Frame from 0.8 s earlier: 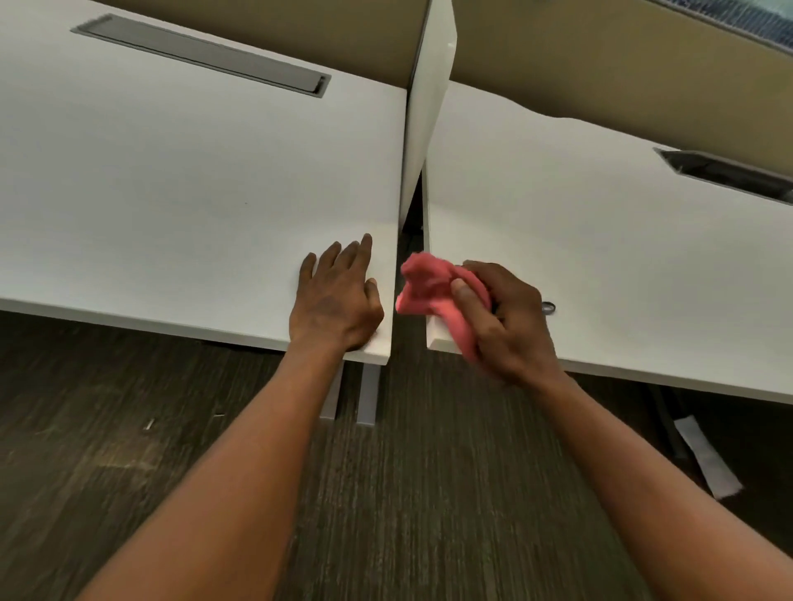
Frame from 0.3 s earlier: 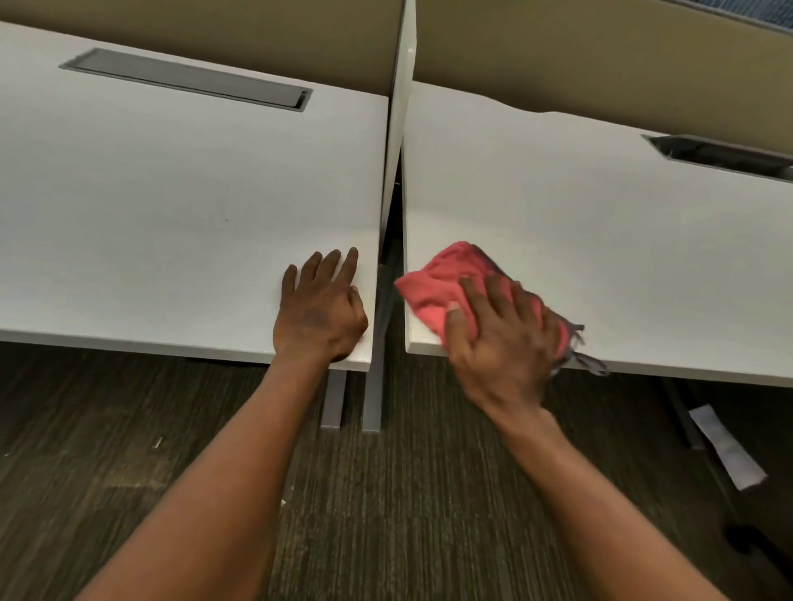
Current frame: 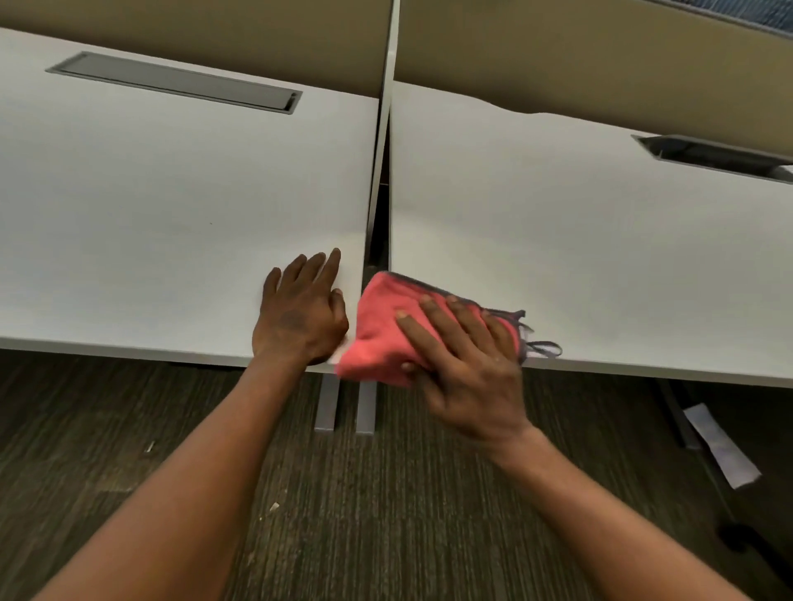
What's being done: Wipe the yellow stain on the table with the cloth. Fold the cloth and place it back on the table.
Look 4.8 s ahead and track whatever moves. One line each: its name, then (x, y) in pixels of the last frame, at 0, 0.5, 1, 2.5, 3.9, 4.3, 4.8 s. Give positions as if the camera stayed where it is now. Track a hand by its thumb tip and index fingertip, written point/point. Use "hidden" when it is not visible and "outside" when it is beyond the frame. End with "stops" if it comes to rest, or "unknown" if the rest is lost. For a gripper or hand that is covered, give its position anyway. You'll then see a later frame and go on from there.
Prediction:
pink cloth with gray trim: (421, 331) (404, 321) (418, 308) (447, 312) (476, 436) (569, 395) (666, 285)
left hand: (334, 289)/(330, 247) (336, 289)/(335, 246) (336, 290)/(333, 248) (335, 289)/(335, 246) (350, 332)/(330, 284) (547, 318)/(548, 288) (758, 219)/(635, 202)
right hand: (410, 357)/(413, 307) (379, 338)/(397, 300) (414, 305)/(419, 274) (416, 332)/(431, 288) (500, 391)/(479, 367) (613, 344)/(547, 331) (724, 225)/(654, 234)

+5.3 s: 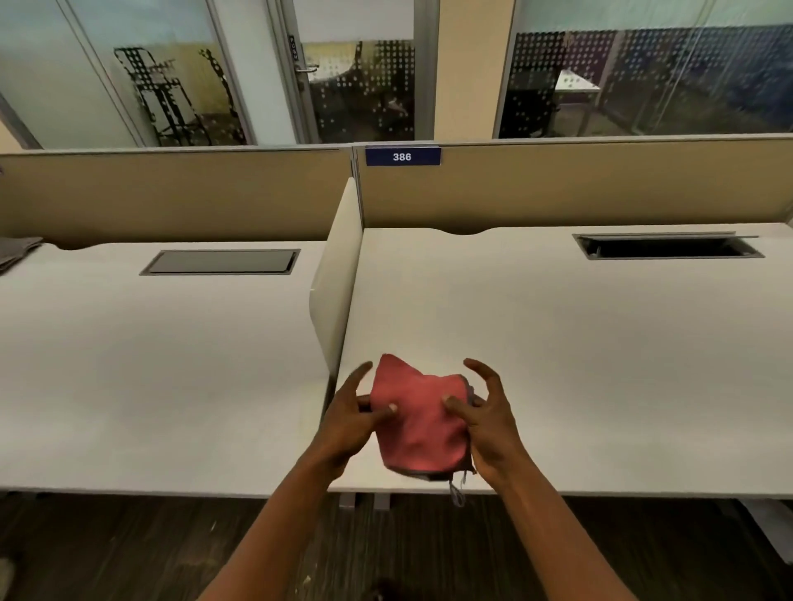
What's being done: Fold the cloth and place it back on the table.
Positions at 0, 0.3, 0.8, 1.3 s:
pink cloth with gray trim: (421, 421) (419, 369) (421, 315) (418, 250)
left hand: (397, 404)/(373, 358) (392, 355)/(394, 331) (395, 305)/(395, 293) (398, 230)/(391, 236)
right hand: (440, 402)/(461, 360) (445, 374)/(445, 324) (450, 307)/(450, 288) (438, 237)/(439, 239)

